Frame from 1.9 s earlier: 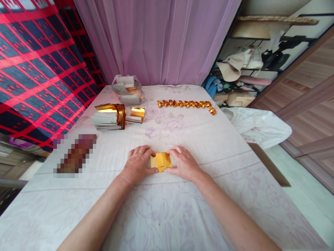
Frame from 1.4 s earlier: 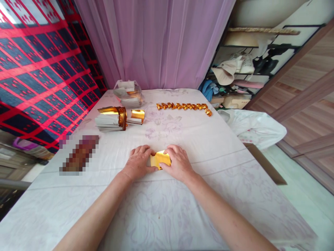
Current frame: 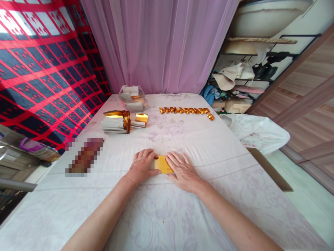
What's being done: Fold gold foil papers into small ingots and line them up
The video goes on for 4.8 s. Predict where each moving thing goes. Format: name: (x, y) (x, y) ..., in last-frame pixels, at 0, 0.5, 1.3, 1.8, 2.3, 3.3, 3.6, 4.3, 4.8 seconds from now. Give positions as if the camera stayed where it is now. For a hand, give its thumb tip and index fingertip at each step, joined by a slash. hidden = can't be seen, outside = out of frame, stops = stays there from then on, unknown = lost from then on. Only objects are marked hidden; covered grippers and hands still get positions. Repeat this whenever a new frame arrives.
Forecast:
left hand: (158, 171)/(158, 159) (159, 171)/(157, 158) (157, 169)/(158, 160) (156, 159)/(156, 161) (149, 157)/(154, 157) (159, 176)/(158, 175) (158, 172)/(157, 174) (158, 169)/(157, 171) (158, 169)/(156, 172)
right hand: (166, 174)/(165, 158) (171, 172)/(167, 164) (171, 166)/(167, 168) (174, 162)/(171, 165) (173, 164)/(168, 163) (173, 171)/(170, 174) (172, 170)/(170, 172) (174, 167)/(175, 169) (174, 166)/(175, 169)

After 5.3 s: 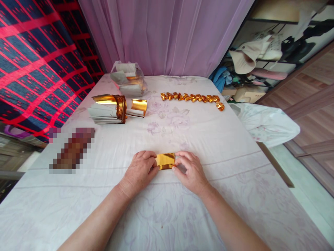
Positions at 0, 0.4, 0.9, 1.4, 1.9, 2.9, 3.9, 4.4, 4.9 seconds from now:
left hand: (157, 167)/(155, 170) (156, 167)/(155, 171) (156, 167)/(156, 167) (157, 166)/(158, 167) (157, 166)/(164, 167) (157, 166)/(163, 167) (157, 166)/(163, 166) (164, 164)/(162, 165) (156, 164)/(161, 163)
right hand: (176, 165)/(175, 166) (175, 163)/(175, 166) (174, 163)/(176, 167) (174, 163)/(176, 166) (174, 164)/(172, 164) (168, 166)/(172, 163) (172, 162)/(173, 163) (174, 161)/(172, 160) (174, 160)/(172, 159)

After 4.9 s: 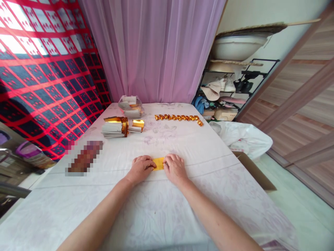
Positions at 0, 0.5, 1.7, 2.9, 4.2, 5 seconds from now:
right hand: (166, 163)/(164, 163) (166, 164)/(164, 163) (163, 165)/(163, 163) (169, 164)/(164, 164) (163, 169)/(159, 168) (165, 169)/(160, 169)

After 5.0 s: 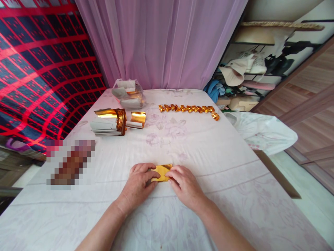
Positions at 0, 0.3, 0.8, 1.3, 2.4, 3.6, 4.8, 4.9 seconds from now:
right hand: (172, 179)/(165, 178) (172, 179)/(167, 176) (172, 179)/(168, 177) (173, 179)/(169, 178) (172, 179)/(168, 178) (183, 165)/(182, 169) (172, 176)/(170, 177) (172, 176)/(170, 177)

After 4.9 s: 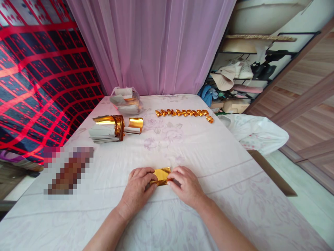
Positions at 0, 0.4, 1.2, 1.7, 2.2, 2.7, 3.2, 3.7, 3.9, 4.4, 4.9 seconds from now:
left hand: (153, 183)/(157, 181) (153, 183)/(157, 182) (153, 184)/(156, 182) (153, 183)/(156, 181) (153, 185)/(155, 184) (152, 184)/(155, 177) (152, 182)/(151, 163) (154, 180)/(157, 178) (155, 181)/(158, 179) (151, 181)/(149, 162) (160, 188)/(164, 186)
right hand: (170, 180)/(169, 180) (171, 179)/(169, 180) (172, 180)/(171, 182) (172, 179)/(169, 180) (172, 180)/(169, 173) (171, 179)/(170, 174) (174, 180)/(172, 180) (175, 179)/(172, 179) (174, 178)/(174, 179) (173, 174)/(172, 175) (173, 173)/(173, 174)

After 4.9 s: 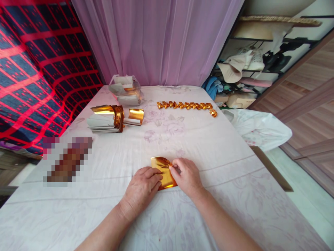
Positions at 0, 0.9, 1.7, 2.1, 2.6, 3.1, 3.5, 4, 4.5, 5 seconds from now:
gold foil paper sheet: (163, 173) (163, 171) (165, 172) (163, 172) (164, 172) (164, 168) (163, 165) stops
left hand: (159, 180)/(163, 179) (159, 181)/(165, 173) (158, 182)/(164, 175) (158, 182)/(164, 174) (165, 190)/(164, 174) (162, 183)/(164, 174) (158, 179)/(164, 169) (160, 184)/(164, 172) (162, 185)/(166, 175) (164, 190)/(168, 177)
right hand: (173, 166)/(173, 167) (167, 167)/(170, 167) (175, 168)/(169, 168) (172, 167)/(171, 170) (177, 167)/(169, 167) (175, 179)/(172, 175) (173, 169)/(174, 174) stops

